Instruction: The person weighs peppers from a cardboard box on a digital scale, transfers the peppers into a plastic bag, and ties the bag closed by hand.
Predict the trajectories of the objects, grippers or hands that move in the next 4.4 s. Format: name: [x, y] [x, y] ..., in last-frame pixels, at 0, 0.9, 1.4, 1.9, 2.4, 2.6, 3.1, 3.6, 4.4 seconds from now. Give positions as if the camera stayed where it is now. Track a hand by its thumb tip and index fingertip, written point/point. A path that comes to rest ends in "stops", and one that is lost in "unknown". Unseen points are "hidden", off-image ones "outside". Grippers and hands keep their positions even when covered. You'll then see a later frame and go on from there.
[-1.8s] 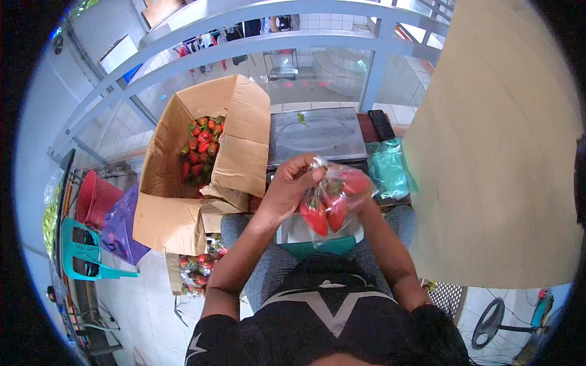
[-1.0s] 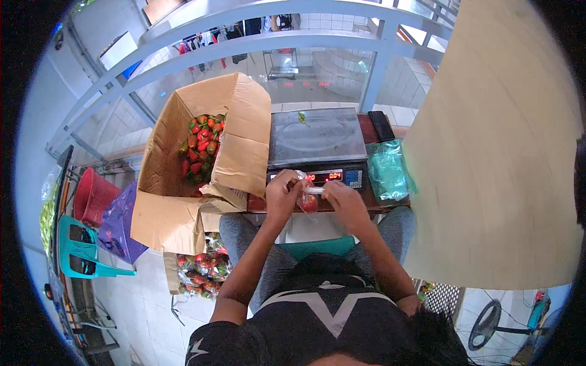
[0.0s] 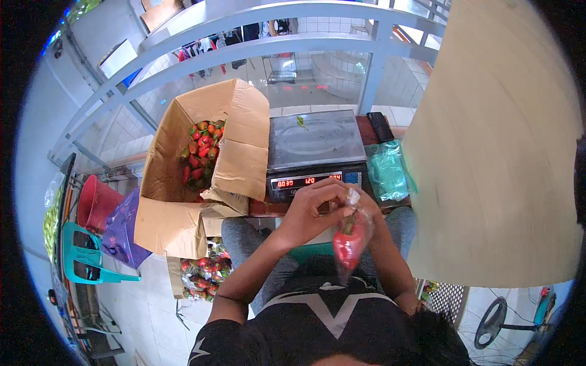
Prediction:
clear plastic bag of red peppers: [350, 240] [318, 205] [354, 233] [372, 209] [335, 181] [344, 185] [331, 192] [331, 197] [325, 203]
left hand: [350, 213]/[346, 204] [319, 189]/[315, 183] [343, 223]/[340, 214] [353, 195]/[348, 190] [324, 180]/[318, 179] [324, 185]/[317, 183] [332, 192]/[327, 189] [342, 205]/[332, 180] [332, 206]/[325, 190]
right hand: [340, 204]/[329, 198] [333, 196]/[329, 199] [353, 211]/[353, 208] [353, 191]/[339, 193] [330, 192]/[326, 201] [329, 193]/[332, 192] [338, 182]/[339, 185] [343, 175]/[344, 172] [335, 191]/[339, 186]

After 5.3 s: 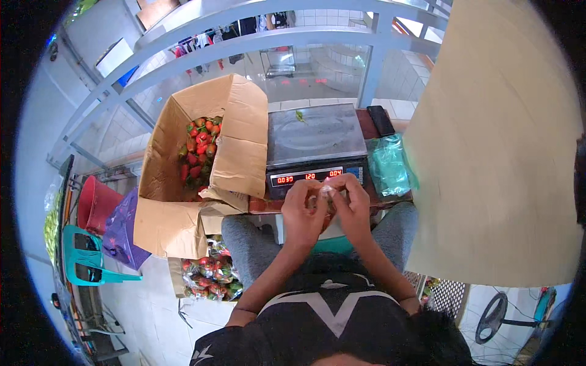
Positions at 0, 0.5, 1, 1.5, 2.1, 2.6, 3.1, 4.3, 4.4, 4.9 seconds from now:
clear plastic bag of red peppers: [325, 209] [325, 210] [329, 208] [332, 209] [328, 215] [342, 222] [345, 225] [337, 226] stops
left hand: [322, 191]/[318, 189] [317, 193]/[315, 187] [328, 200]/[325, 193] [322, 204]/[322, 199] [324, 210]/[325, 193] [334, 206]/[334, 199] [334, 210]/[333, 205] [329, 217]/[327, 212] [330, 217]/[328, 213] [332, 218]/[332, 213]
right hand: [331, 191]/[333, 185] [328, 192]/[334, 183] [334, 190]/[334, 184] [321, 210]/[325, 202] [324, 199]/[327, 199] [344, 192]/[344, 196] [341, 194]/[346, 194] [333, 210]/[344, 201] [331, 214]/[341, 206] [331, 211]/[345, 207]

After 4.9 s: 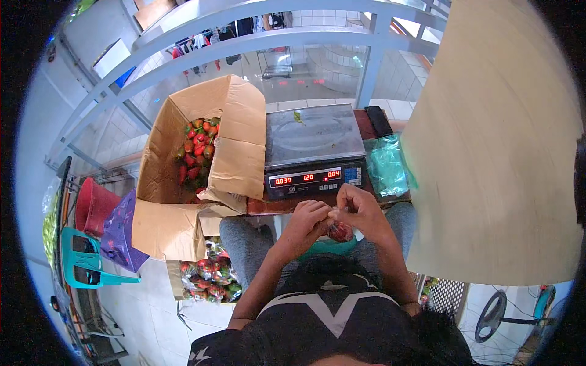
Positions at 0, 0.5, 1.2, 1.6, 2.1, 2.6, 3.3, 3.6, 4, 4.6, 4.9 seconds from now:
clear plastic bag of red peppers: [340, 230] [344, 228] [352, 229] [328, 225] [325, 209] [331, 213] [339, 213] [336, 210] [336, 206] [322, 211] [283, 211]
left hand: [332, 219]/[331, 214] [337, 220]/[335, 214] [344, 218]/[342, 212] [314, 207]/[318, 213] [297, 195]/[305, 194] [300, 198]/[307, 199] [316, 207]/[319, 203] [309, 201]/[310, 202] [304, 200]/[301, 197] [310, 208]/[318, 202] [268, 205]/[278, 201]
right hand: [331, 212]/[345, 208] [337, 208]/[349, 201] [348, 204]/[360, 198] [379, 180]/[381, 178] [341, 201]/[334, 190] [349, 194]/[341, 184] [351, 191]/[345, 188] [354, 189]/[344, 186] [355, 186]/[344, 181] [343, 194]/[341, 189] [385, 197]/[387, 197]

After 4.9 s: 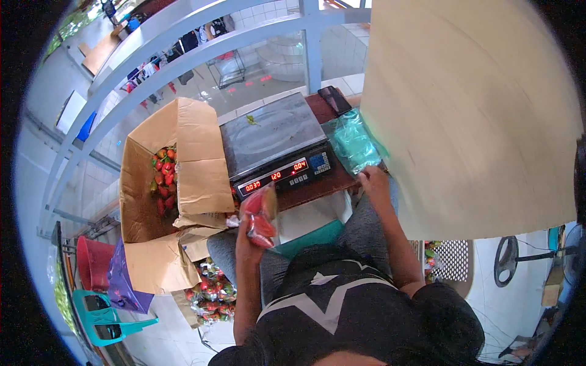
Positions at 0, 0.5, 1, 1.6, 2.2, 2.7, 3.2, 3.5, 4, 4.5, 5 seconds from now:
clear plastic bag of red peppers: [259, 217] [256, 225] [258, 228] [165, 296] [203, 301] [200, 296] [201, 303] [230, 308] [233, 309] stops
empty clear plastic bag: hidden hidden hidden hidden hidden hidden hidden hidden hidden [371, 153] [368, 132]
left hand: [242, 215]/[252, 208] [237, 226]/[246, 219] [234, 234]/[243, 227] [212, 277]/[222, 269] [206, 308]/[210, 299] [197, 299]/[201, 291] [198, 304]/[203, 297] [239, 307]/[238, 312] [241, 305]/[236, 309] [228, 297]/[222, 296] [228, 272]/[224, 273]
right hand: [359, 174]/[362, 173] [367, 164]/[369, 160] [367, 153]/[367, 153] [369, 155]/[370, 159] [370, 160]/[376, 161] [370, 161]/[377, 162] [372, 161]/[378, 163] [370, 161]/[375, 163] [369, 163]/[374, 164] [376, 146]/[379, 151] [384, 119]/[381, 128]

